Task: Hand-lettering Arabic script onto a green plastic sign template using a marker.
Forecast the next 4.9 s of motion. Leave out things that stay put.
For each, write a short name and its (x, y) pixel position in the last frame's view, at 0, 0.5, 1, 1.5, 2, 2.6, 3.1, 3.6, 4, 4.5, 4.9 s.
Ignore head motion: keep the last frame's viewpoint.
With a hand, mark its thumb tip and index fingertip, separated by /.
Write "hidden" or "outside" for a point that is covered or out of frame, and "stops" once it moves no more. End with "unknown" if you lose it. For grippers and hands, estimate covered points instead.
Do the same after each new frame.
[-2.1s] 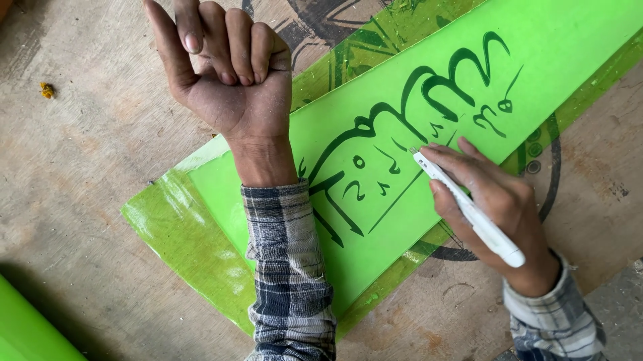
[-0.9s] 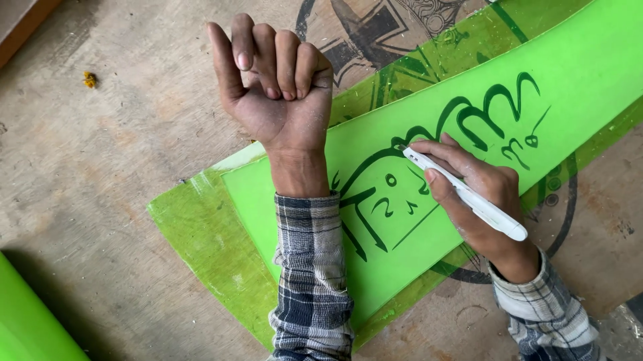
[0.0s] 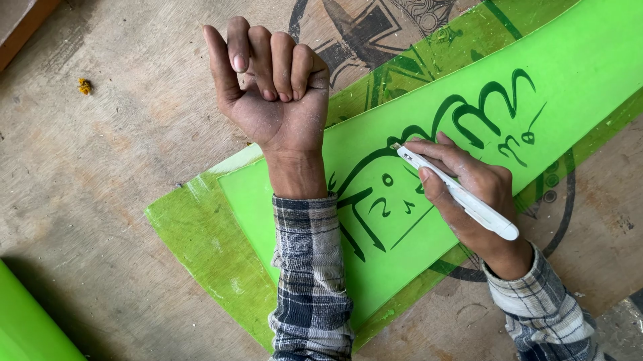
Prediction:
white pen-shaped craft knife: (458, 193) (464, 187) (480, 166) (492, 152) (492, 138) (487, 132) (485, 140) (486, 144) (485, 153) (484, 169) (485, 172)
right hand: (421, 169)/(414, 142) (425, 168)/(416, 143) (436, 166)/(413, 142) (445, 161)/(417, 140) (441, 153)/(416, 131) (438, 151)/(410, 137) (441, 155)/(410, 140) (441, 159)/(411, 139) (431, 168)/(412, 141) (428, 172)/(417, 143) (437, 174)/(426, 145)

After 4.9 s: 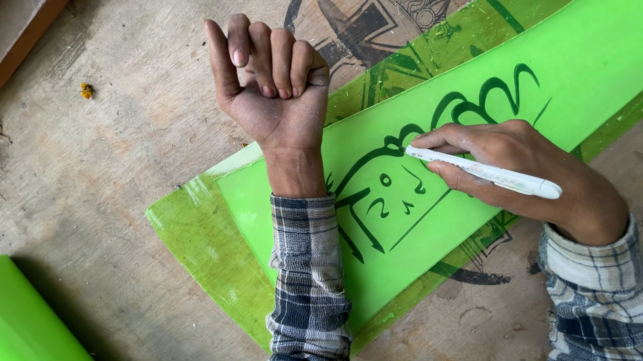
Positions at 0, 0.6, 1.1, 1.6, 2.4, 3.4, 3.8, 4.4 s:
white pen-shaped craft knife: (483, 171) (477, 196) (382, 249) (350, 224) (343, 229) (349, 237) (354, 238) (362, 238)
left hand: (200, 29)/(238, 75) (94, 91)/(139, 121) (236, 69)/(238, 92) (289, 82)/(275, 114) (293, 88)/(271, 120) (290, 90)/(270, 122) (289, 90)/(267, 125) (289, 89)/(265, 125)
right hand: (435, 173)/(424, 145) (439, 177)/(425, 162) (355, 220)/(350, 193) (338, 195)/(341, 172) (333, 200)/(343, 171) (329, 209)/(336, 180) (331, 213)/(335, 182) (334, 218)/(334, 184)

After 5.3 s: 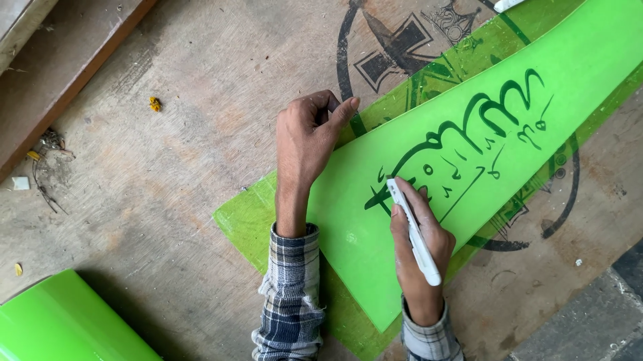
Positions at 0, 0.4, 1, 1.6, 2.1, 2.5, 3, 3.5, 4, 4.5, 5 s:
right hand: (392, 210)/(392, 186) (397, 207)/(403, 180) (394, 207)/(400, 182) (393, 212)/(400, 186) (394, 211)/(399, 189) (395, 211)/(398, 190) (403, 206)/(407, 186) (398, 202)/(405, 182) stops

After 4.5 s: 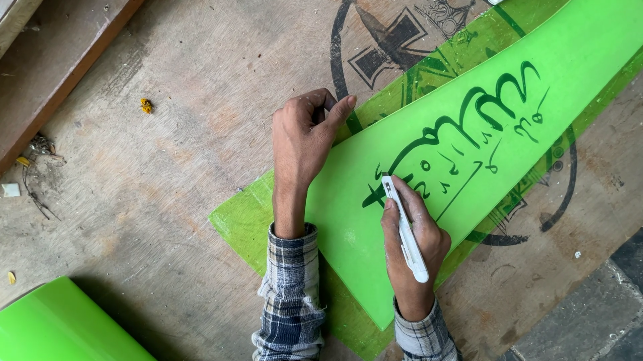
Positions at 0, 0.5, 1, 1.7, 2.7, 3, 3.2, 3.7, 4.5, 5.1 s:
white pen-shaped craft knife: (404, 229) (404, 230) (409, 220) (404, 218) (401, 225) (407, 225) (412, 225) (414, 227) (440, 230) (440, 243)
left hand: (351, 98)/(326, 128) (350, 98)/(324, 128) (349, 100)/(323, 129) (349, 100)/(323, 130) (347, 98)/(322, 127) (345, 97)/(321, 127) (345, 97)/(320, 127) (344, 99)/(320, 128) (341, 92)/(331, 118) (344, 89)/(334, 115)
right hand: (391, 201)/(396, 180) (390, 203)/(395, 181) (393, 198)/(398, 176) (389, 194)/(393, 171) (387, 200)/(393, 176) (390, 203)/(394, 178) (390, 203)/(394, 178) (393, 206)/(394, 180) (410, 219)/(399, 198) (410, 231)/(399, 207)

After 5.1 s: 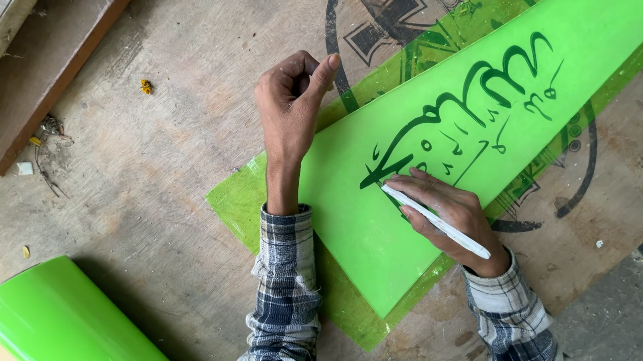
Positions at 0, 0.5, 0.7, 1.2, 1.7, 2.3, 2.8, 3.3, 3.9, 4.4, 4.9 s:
white pen-shaped craft knife: (435, 221) (431, 222) (429, 225) (434, 229) (443, 237) (459, 248) (462, 257) (446, 270) (449, 268) (466, 253) (463, 258)
right hand: (405, 208)/(395, 183) (400, 207)/(391, 184) (400, 208)/(390, 184) (407, 215)/(393, 189) (413, 224)/(397, 195) (430, 241)/(410, 210) (432, 254)/(412, 215) (416, 247)/(417, 223) (421, 243)/(420, 218) (435, 241)/(421, 218) (430, 246)/(417, 220)

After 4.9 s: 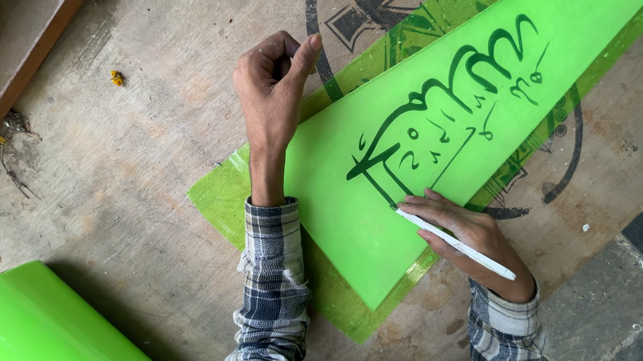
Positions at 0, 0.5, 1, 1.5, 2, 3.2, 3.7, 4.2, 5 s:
white pen-shaped craft knife: (455, 244) (457, 245) (466, 250) (434, 212) (423, 208) (423, 213) (434, 221) (450, 237) (442, 257)
right hand: (422, 232)/(409, 206) (424, 236)/(408, 210) (435, 243)/(418, 215) (403, 195)/(395, 169) (392, 191)/(383, 166) (393, 196)/(382, 171) (403, 206)/(391, 181) (419, 222)/(407, 196) (413, 236)/(407, 211)

